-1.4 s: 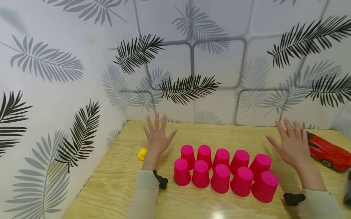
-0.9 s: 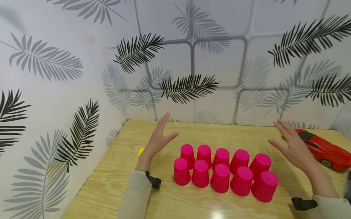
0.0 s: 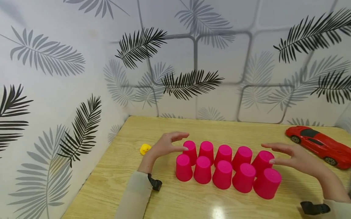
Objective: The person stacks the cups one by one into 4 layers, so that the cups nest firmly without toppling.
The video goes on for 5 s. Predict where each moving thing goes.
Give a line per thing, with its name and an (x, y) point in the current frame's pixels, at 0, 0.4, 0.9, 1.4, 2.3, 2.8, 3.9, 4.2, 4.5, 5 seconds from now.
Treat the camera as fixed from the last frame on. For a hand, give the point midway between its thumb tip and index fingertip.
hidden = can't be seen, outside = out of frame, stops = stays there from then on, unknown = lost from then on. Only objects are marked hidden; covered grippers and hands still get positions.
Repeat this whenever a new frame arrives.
pink plastic cup: (190, 151) (190, 152) (188, 146) (193, 134) (206, 134) stops
pink plastic cup: (263, 162) (263, 162) (263, 162) (263, 162) (263, 162) (264, 162) (244, 134) (235, 134) (228, 134) (222, 135)
left hand: (188, 140) (189, 143) (187, 137) (191, 127) (204, 127) (205, 126) (188, 141) (187, 152) (186, 156) (187, 157)
right hand: (258, 149) (259, 153) (259, 153) (259, 153) (260, 153) (262, 152) (247, 129) (237, 128) (229, 129) (223, 129)

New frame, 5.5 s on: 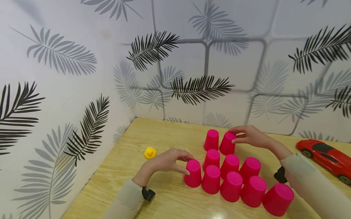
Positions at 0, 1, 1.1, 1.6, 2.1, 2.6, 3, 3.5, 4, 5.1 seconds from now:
pink plastic cup: (193, 173) (193, 167) (192, 162) (203, 136) (237, 124) (250, 136) (248, 145) stops
pink plastic cup: (278, 200) (278, 200) (278, 200) (278, 200) (278, 200) (278, 200) (278, 200) (278, 200) (280, 199) (282, 149)
left hand: (192, 163) (191, 155) (190, 152) (198, 128) (231, 118) (247, 131) (247, 139) (245, 139) (244, 136) (214, 131)
right hand: (227, 135) (264, 144) (267, 149) (277, 175) (279, 184) (280, 184) (280, 185) (280, 185) (280, 184) (286, 146)

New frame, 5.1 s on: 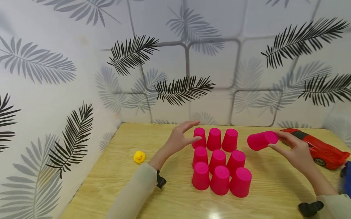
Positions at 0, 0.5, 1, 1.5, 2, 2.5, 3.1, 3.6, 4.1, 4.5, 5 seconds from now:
pink plastic cup: (200, 155) (200, 155) (200, 155) (200, 155) (200, 155) (196, 144) (200, 121) (204, 121) (205, 121) stops
pink plastic cup: (262, 141) (250, 140) (247, 142) stops
left hand: (199, 129) (201, 148) (199, 150) (199, 150) (198, 149) (193, 136) (196, 117) (200, 116) (202, 116) (205, 114) (207, 114)
right hand: (265, 137) (250, 135) (245, 135) (243, 134) (248, 132) (253, 140) (249, 161) (242, 170) (240, 171) stops

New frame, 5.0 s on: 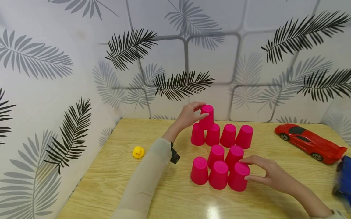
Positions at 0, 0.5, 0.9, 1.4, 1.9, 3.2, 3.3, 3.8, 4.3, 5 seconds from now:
pink plastic cup: (199, 170) (199, 170) (199, 170) (199, 170) (199, 170) (199, 170) (199, 170) (193, 144) (206, 116) (224, 114)
pink plastic cup: (239, 176) (248, 173) (268, 150) (263, 126) (249, 118) (241, 118) stops
left hand: (206, 110) (195, 107) (189, 119) (195, 144) (198, 158) (198, 159) (198, 159) (190, 136) (198, 113) (222, 111)
right hand: (238, 166) (249, 163) (272, 145) (268, 124) (253, 115) (242, 110) (246, 110) (258, 122) (243, 143) (233, 149)

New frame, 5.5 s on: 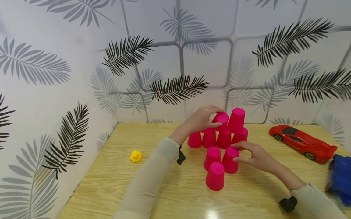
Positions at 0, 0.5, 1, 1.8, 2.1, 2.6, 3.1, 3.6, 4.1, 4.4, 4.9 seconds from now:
pink plastic cup: (230, 160) (230, 160) (230, 160) (238, 157) (250, 144) (259, 118) (246, 101) (235, 99) (230, 99) stops
left hand: (220, 118) (218, 116) (218, 113) (214, 106) (206, 118) (207, 140) (212, 149) (211, 150) (211, 150) (210, 149) (208, 147)
right hand: (229, 150) (229, 151) (229, 150) (239, 147) (253, 137) (265, 114) (251, 98) (237, 94) (229, 92) (227, 92) (241, 94)

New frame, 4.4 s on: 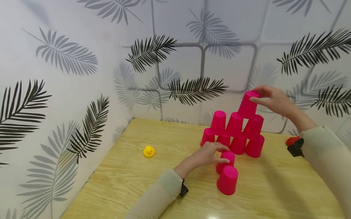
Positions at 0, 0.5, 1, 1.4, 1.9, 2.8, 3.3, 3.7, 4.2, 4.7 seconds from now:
pink plastic cup: (226, 161) (224, 159) (211, 129) (216, 107) (227, 103) stops
pink plastic cup: (228, 180) (228, 180) (228, 180) (228, 180) (228, 180) (228, 181) (244, 160) (263, 127) (275, 98) (270, 86)
left hand: (225, 153) (223, 150) (209, 123) (211, 103) (223, 97) (228, 95) (214, 109) (211, 125) (208, 130) (208, 131)
right hand: (246, 97) (263, 100) (261, 127) (238, 154) (228, 167) (228, 169) (247, 150) (272, 122) (283, 96) (277, 83)

